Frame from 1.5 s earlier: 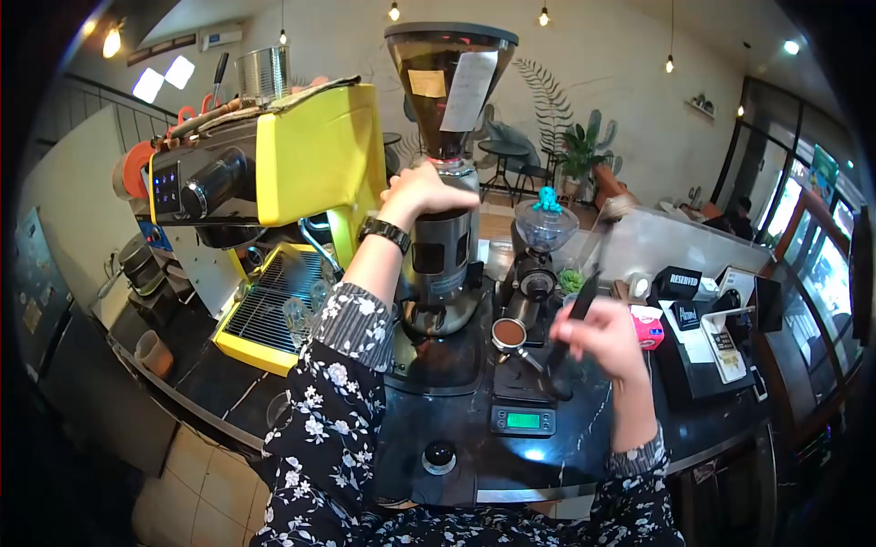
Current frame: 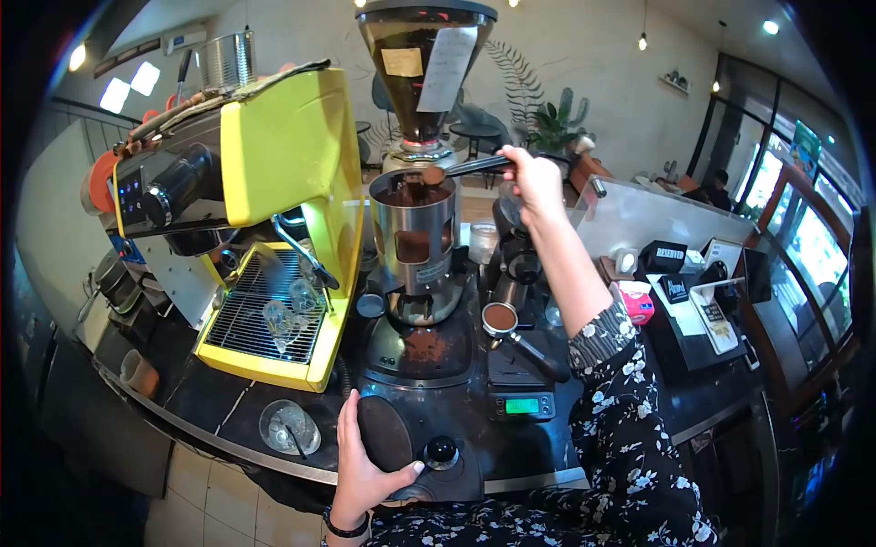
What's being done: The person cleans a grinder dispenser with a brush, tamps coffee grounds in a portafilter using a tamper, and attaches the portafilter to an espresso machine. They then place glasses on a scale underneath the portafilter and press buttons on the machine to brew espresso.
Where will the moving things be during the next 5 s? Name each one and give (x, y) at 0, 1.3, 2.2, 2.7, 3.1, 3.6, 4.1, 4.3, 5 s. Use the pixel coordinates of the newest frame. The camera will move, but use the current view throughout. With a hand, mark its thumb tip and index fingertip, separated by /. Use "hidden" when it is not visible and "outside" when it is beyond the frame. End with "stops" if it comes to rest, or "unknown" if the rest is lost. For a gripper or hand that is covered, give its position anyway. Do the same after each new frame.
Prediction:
black brush with scoop end: (504, 161) (524, 173) (419, 160) (484, 162) (575, 263) (574, 318) (612, 254) (588, 224) (409, 160)
round black grinder dispenser lid: (383, 433) (389, 438) (388, 439) (392, 439) (397, 439) (397, 443) stops
left hand: (418, 468)/(350, 395) (421, 472)/(357, 399) (420, 473)/(356, 400) (424, 473)/(361, 399) (427, 475)/(366, 400) (427, 480)/(369, 402) stops
right hand: (505, 148)/(499, 159) (504, 170)/(500, 167) (399, 192)/(421, 195) (484, 151)/(480, 160) (580, 250)/(573, 257) (558, 313)/(560, 301) (595, 244)/(596, 234) (564, 217)/(564, 206) (395, 190)/(418, 188)

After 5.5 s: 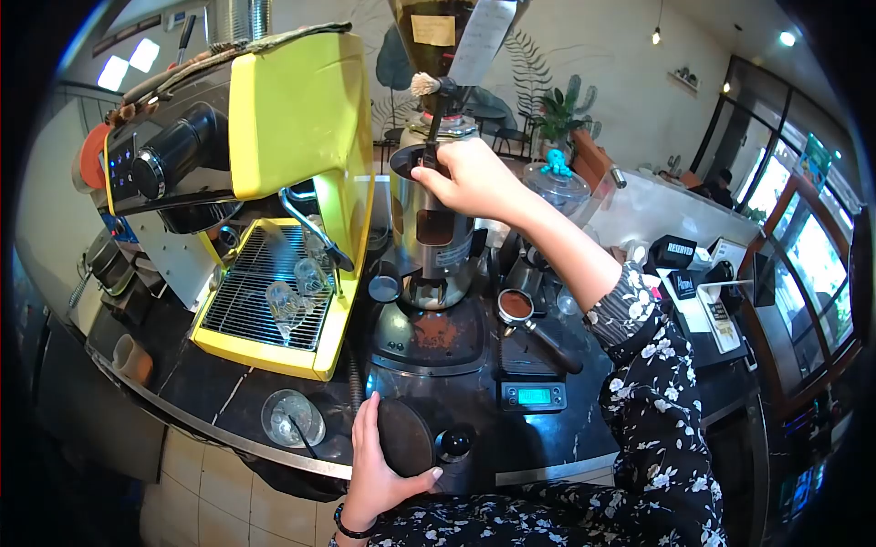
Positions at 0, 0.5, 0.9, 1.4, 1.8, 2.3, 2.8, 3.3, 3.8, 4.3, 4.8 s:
black brush with scoop end: (431, 142) (451, 141) (491, 141) (609, 237) (563, 324) (631, 317) (634, 322) (655, 311) (630, 240) (489, 132) (434, 134)
round black grinder dispenser lid: (405, 438) (406, 444) (407, 444) (415, 442) (418, 443) (416, 443) (423, 442) (430, 440) (427, 442) (409, 441) (405, 437)
left hand: (437, 473)/(370, 397) (438, 479)/(371, 402) (441, 481)/(374, 401) (445, 480)/(384, 398) stops
right hand: (413, 173)/(449, 175) (430, 160)/(453, 171) (487, 126)/(492, 145) (618, 221)/(604, 230) (551, 308)/(555, 303) (611, 308)/(620, 295) (614, 310)/(623, 298) (644, 304)/(652, 288) (648, 237)/(643, 220) (477, 124)/(478, 128) (415, 149)/(438, 156)

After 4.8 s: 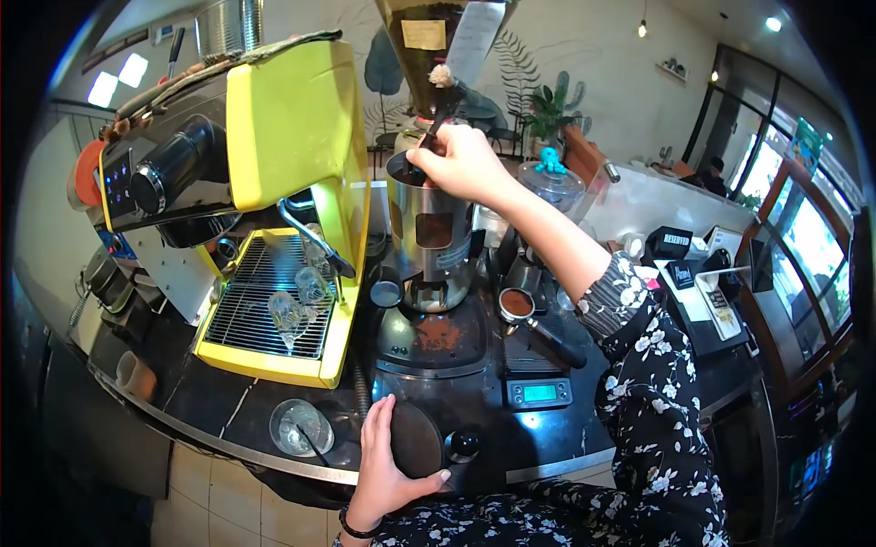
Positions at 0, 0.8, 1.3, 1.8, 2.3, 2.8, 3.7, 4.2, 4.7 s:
black brush with scoop end: (428, 138) (481, 146) (482, 143) (469, 142) (476, 141) (473, 142) (487, 140) (487, 141) (479, 149)
right hand: (411, 154)/(433, 160) (473, 134)/(472, 140) (467, 146)/(467, 150) (448, 157)/(449, 160) (456, 151)/(459, 156) (452, 158)/(452, 160) (469, 146)/(474, 154) (469, 145)/(477, 157) (459, 156)/(467, 164)

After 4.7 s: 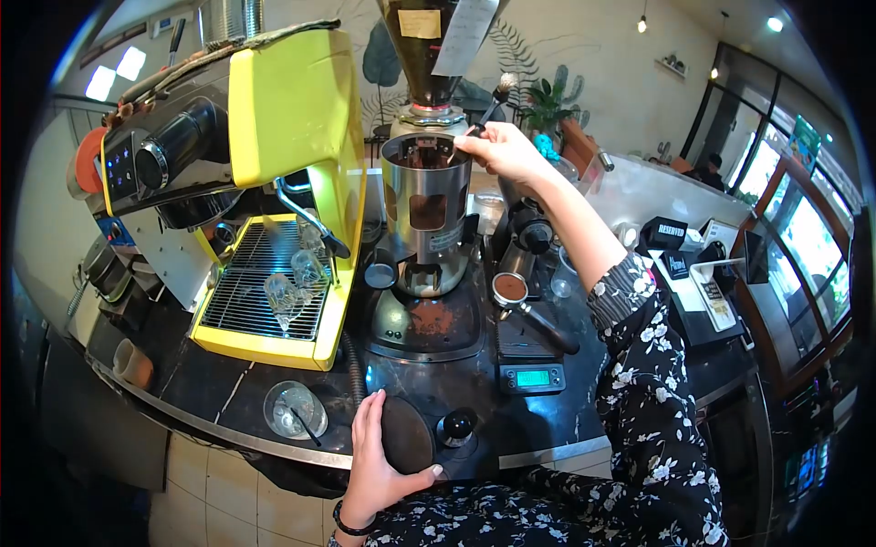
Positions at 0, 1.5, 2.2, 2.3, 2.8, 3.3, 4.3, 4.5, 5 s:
black brush with scoop end: (474, 133) (607, 251) (668, 314) (673, 322) (670, 354) (657, 364) (635, 370) stops
round black grinder dispenser lid: hidden (419, 428) (442, 425) (447, 425) (470, 424) (478, 420) (502, 411) (489, 414) (481, 414)
right hand: (454, 139)/(462, 148) (615, 244)/(610, 247) (670, 322)/(677, 313) (676, 334)/(682, 326) (669, 360)/(675, 350) (642, 369)/(649, 358) (613, 389)/(614, 376) (614, 383)/(614, 369) (617, 380)/(618, 364)

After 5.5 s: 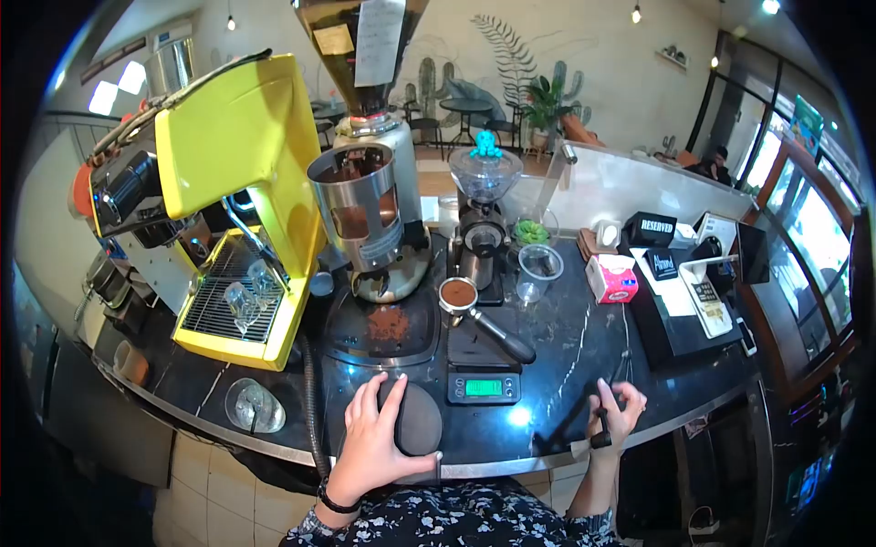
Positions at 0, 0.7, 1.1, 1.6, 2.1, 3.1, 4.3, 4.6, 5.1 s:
black brush with scoop end: (609, 397) (591, 381) (580, 366) (548, 264) (440, 141) (361, 133) (480, 126) (540, 224) (489, 319)
round black grinder dispenser lid: (413, 417) (376, 418) (370, 423) (362, 429) (353, 435) hidden (341, 434) (350, 432) (355, 436)
left hand: (434, 458)/(401, 380) (398, 455)/(360, 380) unknown
right hand: (589, 395)/(598, 381) (581, 374)/(587, 367) (573, 366)/(582, 351) (550, 272)/(552, 240) (430, 137)/(425, 133) (350, 159)/(350, 156) (496, 113)/(494, 122) (557, 210)/(553, 222) (478, 308)/(482, 294)

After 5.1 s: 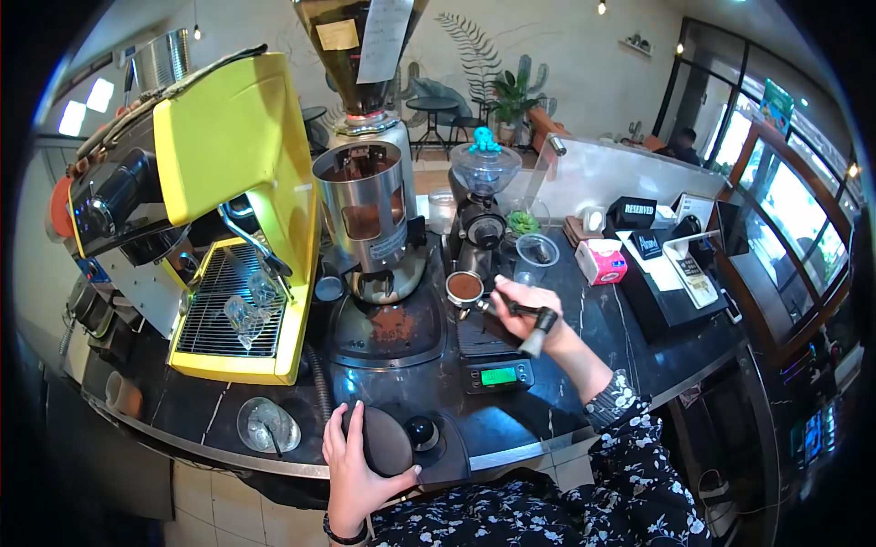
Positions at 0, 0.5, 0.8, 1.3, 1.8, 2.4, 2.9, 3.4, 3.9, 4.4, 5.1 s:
black brush with scoop end: (512, 305) (604, 295) (611, 306) (624, 305) (625, 311) (633, 325) (620, 317) (600, 278) (485, 136) (364, 360) (352, 355)
round black grinder dispenser lid: (390, 440) (397, 442) (407, 437) (420, 427) (419, 427) (425, 426) (413, 428) (389, 429) (365, 437) (342, 444) (351, 448)
right hand: (495, 297)/(501, 282) (585, 292)/(596, 277) (594, 307)/(608, 294) (602, 314)/(614, 303) (603, 315)/(615, 303) (616, 324)/(622, 315) (607, 319)/(612, 306) (585, 281)/(601, 251) (479, 142)/(490, 125) (385, 377)/(369, 367) (463, 387)/(456, 375)

